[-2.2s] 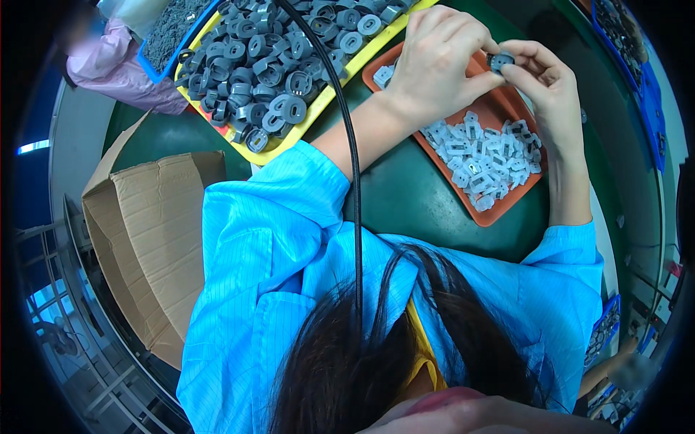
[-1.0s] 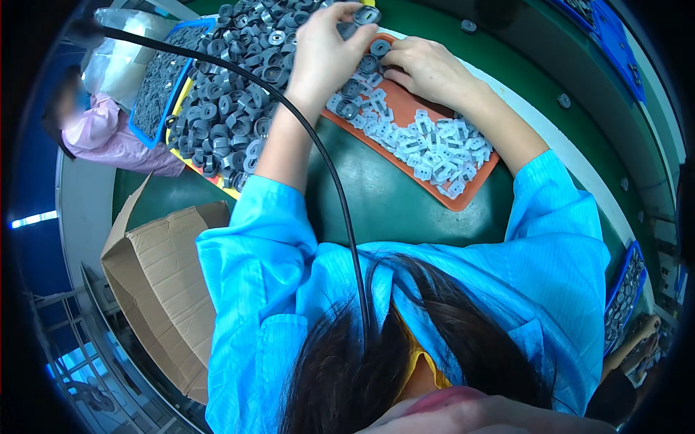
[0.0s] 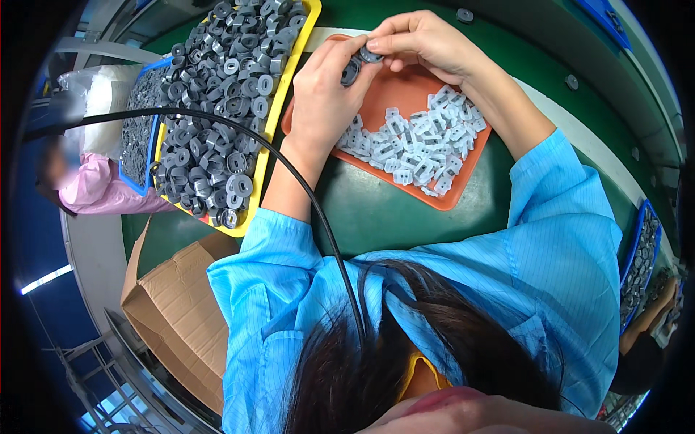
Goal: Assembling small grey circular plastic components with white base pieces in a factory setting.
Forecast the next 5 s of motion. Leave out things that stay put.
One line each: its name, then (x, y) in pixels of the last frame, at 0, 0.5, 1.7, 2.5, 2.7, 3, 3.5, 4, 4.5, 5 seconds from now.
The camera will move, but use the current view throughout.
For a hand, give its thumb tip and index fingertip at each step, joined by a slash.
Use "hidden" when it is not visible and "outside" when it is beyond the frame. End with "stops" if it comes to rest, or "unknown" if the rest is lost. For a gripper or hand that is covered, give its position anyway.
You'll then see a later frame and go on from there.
grey round housing: (370, 52) (351, 43) (380, 50) (416, 19) stops
grey round housing: (350, 72) (342, 67) (351, 68) (353, 43) (355, 50) (354, 50) (374, 56) (383, 60) (379, 50) (393, 63)
grey round housing: hidden hidden hidden (334, 62) (337, 67) (344, 70) (357, 75) (364, 80) (368, 81) (372, 83)
white plastic insert: (370, 52) (359, 42) (384, 48) hidden hidden hidden hidden hidden hidden hidden
white plastic insert: hidden hidden hidden hidden (391, 114) (389, 110) (377, 55) (384, 61) (379, 49) (393, 64)
left hand: (376, 64)/(363, 41) (365, 54)/(349, 34) (381, 60)/(367, 33) (362, 57)/(347, 32) (370, 61)/(352, 34) (367, 66)/(361, 38) (385, 67)/(363, 48) (401, 72)/(374, 53) (388, 61)/(362, 48) (402, 78)/(378, 54)
right hand: (367, 47)/(363, 47) (364, 47)/(368, 37) (376, 45)/(370, 36) (404, 125)/(399, 111) (398, 112)/(399, 108) (402, 105)/(403, 103) (385, 57)/(389, 62) (386, 55)/(383, 60) (381, 51)/(387, 47) (393, 56)/(390, 61)

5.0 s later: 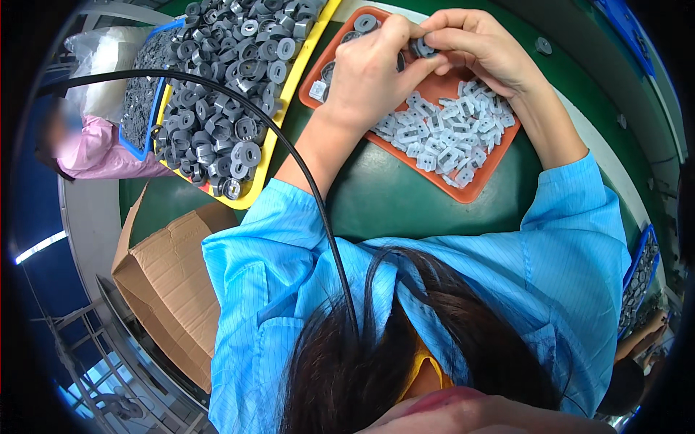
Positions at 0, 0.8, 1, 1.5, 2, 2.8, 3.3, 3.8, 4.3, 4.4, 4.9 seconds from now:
grey round housing: (424, 46) (418, 43) (420, 31) hidden hidden hidden (528, 40) stops
grey round housing: (400, 62) (389, 57) (391, 53) (377, 25) (393, 33) (384, 29) (407, 41) (429, 59) (445, 50) (450, 50) outside
white plastic insert: (425, 46) (417, 42) (419, 30) hidden hidden hidden hidden hidden hidden hidden hidden
white plastic insert: hidden hidden hidden hidden hidden (399, 79) (408, 40) (428, 59) (446, 49) (451, 50) hidden
left hand: (432, 61)/(411, 33) (420, 59)/(398, 26) (422, 47)/(399, 17) (388, 35)/(383, 18) (403, 50)/(396, 23) (394, 42)/(379, 16) (417, 54)/(404, 27) (429, 74)/(431, 42) (450, 61)/(443, 27) (451, 62)/(446, 27) (274, 13)/(271, 4)
right hand: (425, 38)/(420, 42) (418, 51)/(415, 41) (420, 35)/(407, 22) outside (429, 114)/(420, 102) (415, 82)/(411, 74) (414, 43)/(417, 38) (433, 55)/(423, 53) (452, 40)/(433, 29) (452, 40)/(438, 32) outside

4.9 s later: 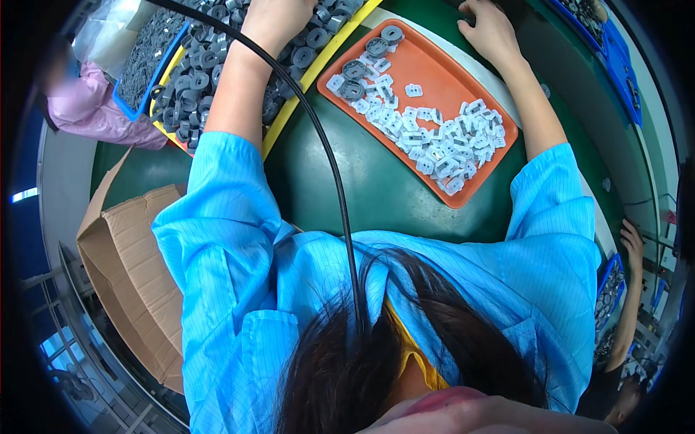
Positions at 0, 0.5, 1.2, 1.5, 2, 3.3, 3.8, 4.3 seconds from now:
grey round housing: (467, 15) (559, 101) stops
grey round housing: hidden (399, 36) (429, 55) (425, 54) (433, 57) hidden hidden hidden
grey round housing: hidden hidden (396, 60) (398, 64) hidden (397, 57) (412, 43) (426, 41)
grey round housing: hidden hidden hidden hidden hidden (388, 67) (394, 45) (392, 49)
white plastic insert: (414, 90) (419, 77) (428, 56) (435, 40) (430, 53) hidden hidden hidden
white plastic insert: hidden hidden (437, 119) (437, 119) (437, 119) (437, 119) (437, 112) (432, 39)
left hand: (309, 3)/outside (409, 39)/(401, 27) (419, 64)/(424, 43) (429, 67)/(423, 34) (435, 66)/(442, 42) (397, 17)/(406, 28) (419, 53)/(422, 34) (414, 54)/(413, 45)
right hand: (468, 19)/(470, 14) (416, 102)/(408, 86) (438, 63)/(435, 60) (442, 47)/(441, 46) (433, 51)/(433, 46) (469, 27)/(471, 20) (438, 111)/(439, 102) (434, 43)/(427, 44)

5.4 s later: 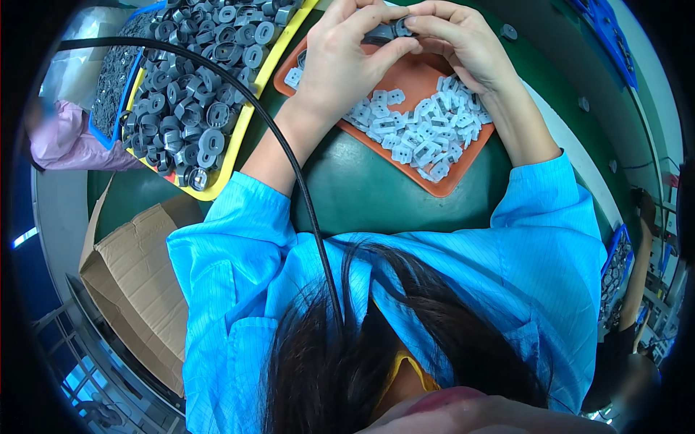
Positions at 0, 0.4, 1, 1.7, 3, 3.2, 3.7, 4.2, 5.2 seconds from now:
grey round housing: (403, 28) (393, 21) (406, 41) (406, 44) outside stops
grey round housing: (378, 34) (367, 28) (381, 42) (380, 46) (364, 17) (362, 13) (368, 20) (392, 42) (417, 60)
white plastic insert: (404, 27) (393, 21) (407, 41) (407, 43) hidden hidden hidden hidden hidden
white plastic insert: (395, 97) (395, 97) (395, 97) (395, 97) (395, 97) (387, 97) (395, 82) (398, 41) (417, 60)
left hand: (403, 44)/(399, 15) (395, 36)/(385, 6) (405, 59)/(406, 24) (405, 62)/(408, 25) (366, 12)/(372, 10) (352, 6)/outside (377, 36)/(368, 8) (401, 62)/(398, 27) (409, 74)/(426, 40)
right hand: (404, 25)/(393, 21) (402, 28)/(406, 23) (410, 39)/(403, 34) (408, 53)/(401, 44) (411, 51)/(413, 45) (398, 102)/(390, 83) (403, 79)/(409, 73) (403, 39)/(413, 32) (418, 61)/(409, 54)

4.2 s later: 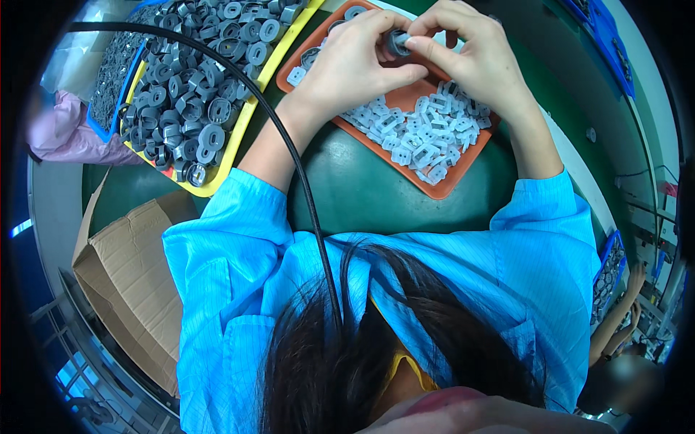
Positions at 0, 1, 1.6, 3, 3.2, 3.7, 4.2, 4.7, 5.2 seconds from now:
grey round housing: (396, 43) (420, 62) (436, 50) (472, 23) stops
grey round housing: hidden hidden hidden outside outside (381, 12) (376, 14) (390, 36) (413, 23)
grey round housing: hidden hidden hidden (315, 11) (333, 17) (365, 31) (364, 31) (365, 42) (374, 34)
white plastic insert: (402, 42) (420, 62) hidden hidden hidden hidden hidden hidden hidden
white plastic insert: hidden hidden hidden hidden (368, 47) (393, 15) (384, 15) (395, 37) (420, 21)
left hand: (403, 64)/(401, 29) (411, 75)/(430, 43) (433, 67)/(448, 34) (337, 1)/outside (363, 15)/outside (385, 31)/outside (390, 31)/(364, 2) (397, 49)/(387, 18) (405, 42)/(404, 13)
right hand: (406, 41)/(416, 34) (420, 63)/(412, 56) (443, 52)/(441, 40) (359, 48)/(366, 36) (364, 53)/(372, 44) (399, 15)/(391, 20) (388, 21)/(393, 22) (393, 37)/(392, 35) (417, 16)/(404, 3)

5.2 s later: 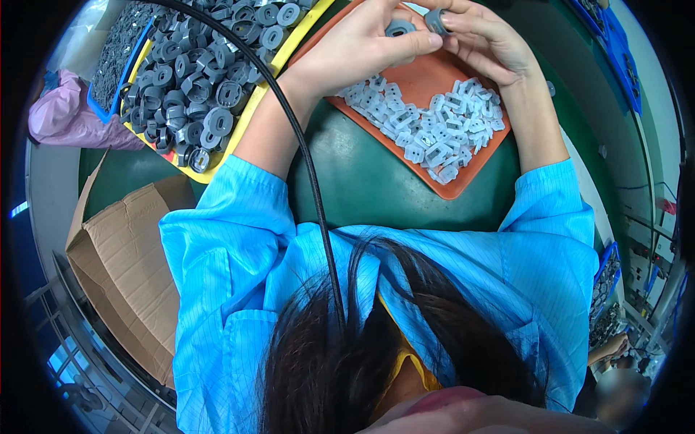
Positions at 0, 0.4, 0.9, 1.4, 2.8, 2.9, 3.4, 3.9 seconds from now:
grey round housing: (438, 22) outside (543, 52) (543, 52) (543, 52) (543, 52) (543, 52) (560, 80)
grey round housing: (399, 29) (359, 4) (374, 2) (388, 1) (421, 18) (418, 10) (461, 9) (487, 11)
white plastic insert: hidden (370, 68) (368, 71) (407, 8) (411, 19) (408, 11) hidden hidden
left hand: (425, 40)/(425, 12) (385, 8)/outside (383, 2)/outside outside/(380, 4) (414, 40)/(409, 8) (412, 33)/outside (381, 39)/(383, 13) (401, 60)/(414, 42)
right hand: (437, 16)/(424, 2) outside (366, 75)/(363, 63) (410, 1)/(406, 12) (406, 20)/(396, 7) (410, 13)/(399, 1) outside (550, 80)/(560, 77)

